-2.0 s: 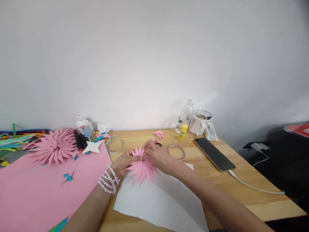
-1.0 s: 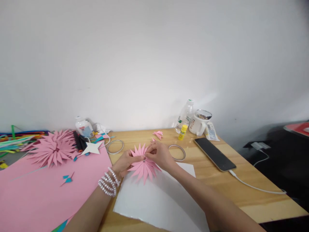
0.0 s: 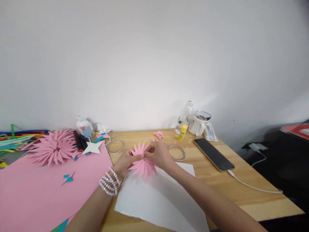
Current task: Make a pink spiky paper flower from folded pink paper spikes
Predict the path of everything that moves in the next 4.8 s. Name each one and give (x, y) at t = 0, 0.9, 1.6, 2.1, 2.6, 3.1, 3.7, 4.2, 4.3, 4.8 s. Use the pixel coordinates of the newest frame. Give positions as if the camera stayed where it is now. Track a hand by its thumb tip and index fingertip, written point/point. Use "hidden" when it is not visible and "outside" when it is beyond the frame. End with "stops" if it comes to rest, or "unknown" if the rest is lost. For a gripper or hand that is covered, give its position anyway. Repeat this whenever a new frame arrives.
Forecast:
pink spiky paper flower: (144, 160) (145, 166) stops
left hand: (146, 157)/(144, 158) (146, 163)/(145, 161) (146, 163)/(146, 162) (146, 161)/(147, 161) (146, 161)/(148, 159) (148, 163)/(148, 162) (146, 163)/(145, 163) (146, 162)/(143, 163) (146, 162)/(144, 163) (146, 163)/(142, 165)
right hand: (148, 153)/(145, 156) (147, 162)/(148, 162) (148, 162)/(147, 164) (150, 158)/(148, 160) (153, 157)/(149, 159) (152, 158)/(151, 161) (149, 159)/(147, 163) stops

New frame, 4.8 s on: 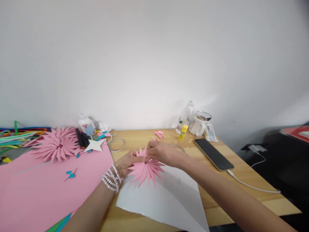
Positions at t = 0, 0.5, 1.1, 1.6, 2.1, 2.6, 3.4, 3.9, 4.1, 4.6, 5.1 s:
pink spiky paper flower: (146, 164) (146, 163) (146, 157) stops
left hand: (148, 160)/(144, 162) (147, 159)/(147, 160) (148, 154)/(146, 154) (148, 154)/(146, 154) (147, 152)/(146, 153) (147, 153)/(146, 155) (148, 153)/(146, 155) (148, 155)/(146, 155) (148, 154)/(147, 155) (148, 156)/(146, 154) (148, 153)/(147, 154)
right hand: (149, 155)/(148, 161) (149, 155)/(149, 161) (152, 151)/(150, 153) (150, 151)/(149, 153) (150, 150)/(149, 155) (152, 148)/(151, 155) (150, 150)/(149, 151) (150, 152)/(149, 155) (150, 151)/(149, 155) (151, 151)/(150, 156) (154, 149)/(157, 154)

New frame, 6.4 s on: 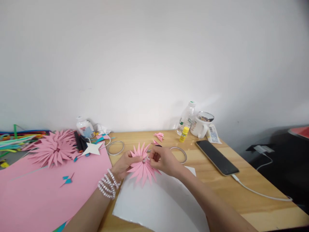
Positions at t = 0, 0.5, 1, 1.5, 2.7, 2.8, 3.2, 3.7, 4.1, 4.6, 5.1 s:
pink spiky paper flower: (144, 162) (144, 162) (141, 158) (137, 153) (140, 159) (141, 159) (141, 158) (141, 159) (141, 159) stops
folded pink paper spike: (155, 142) (155, 142) (155, 142) (155, 142) (150, 141) (150, 141) (149, 144) (147, 146) (148, 146) (147, 147) (147, 149)
small white strip of tape backing: (148, 157) (149, 159) (155, 161) (169, 154) hidden hidden hidden hidden hidden hidden hidden
left hand: (145, 160)/(142, 161) (145, 158)/(145, 157) (143, 155)/(141, 157) (138, 150)/(135, 153) (141, 155)/(141, 154) (141, 154)/(141, 153) (141, 154)/(140, 154) (141, 154)/(139, 155) (141, 155)/(140, 156) (141, 156)/(141, 157) (142, 155)/(143, 157)
right hand: (154, 162)/(154, 161) (155, 162)/(150, 162) (153, 163)/(149, 165) (170, 146)/(171, 151) (150, 142)/(152, 135) (149, 143)/(151, 137) (146, 145)/(149, 140) (145, 148)/(148, 143) (145, 149)/(148, 144) (144, 152)/(147, 144) (145, 153)/(148, 153)

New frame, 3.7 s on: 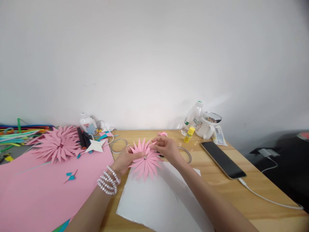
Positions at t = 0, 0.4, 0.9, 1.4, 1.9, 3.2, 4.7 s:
right hand: (150, 147)/(153, 143) (150, 148)/(153, 143) (149, 151)/(152, 144) (150, 152)/(153, 152) (149, 152)/(152, 156) (149, 153)/(155, 156) (153, 152)/(154, 144)

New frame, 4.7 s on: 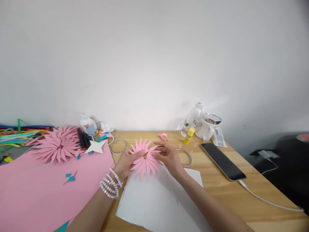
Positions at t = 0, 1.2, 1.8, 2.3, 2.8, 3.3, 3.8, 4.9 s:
folded pink paper spike: (164, 137) (164, 137) (164, 137) (164, 137) (161, 138) (158, 141) (154, 145) (152, 147)
right hand: (153, 153)/(155, 145) (151, 153)/(154, 143) (150, 158)/(154, 145) (160, 142)/(158, 144) unknown

